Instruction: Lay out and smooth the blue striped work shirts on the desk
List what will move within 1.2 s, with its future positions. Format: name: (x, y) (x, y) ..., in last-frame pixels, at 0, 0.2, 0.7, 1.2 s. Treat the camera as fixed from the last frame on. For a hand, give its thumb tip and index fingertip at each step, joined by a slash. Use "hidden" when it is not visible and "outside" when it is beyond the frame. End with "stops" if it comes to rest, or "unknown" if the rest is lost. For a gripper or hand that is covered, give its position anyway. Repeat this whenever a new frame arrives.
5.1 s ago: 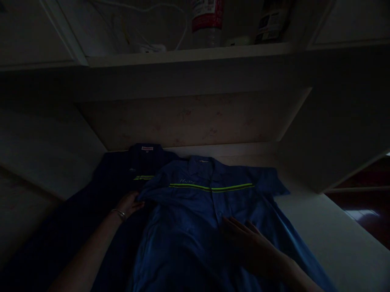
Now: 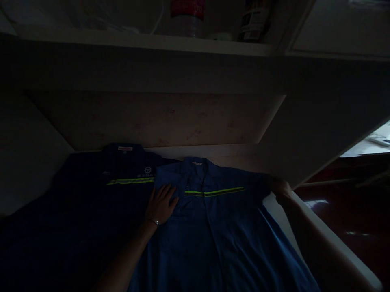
left hand: (177, 198)/(176, 188) (177, 198)/(176, 188) (176, 198)/(176, 189) (218, 191)/(222, 187)
right hand: (265, 177)/(266, 176) (247, 182)/(243, 178) (239, 194)/(240, 188) (233, 211)/(230, 207)

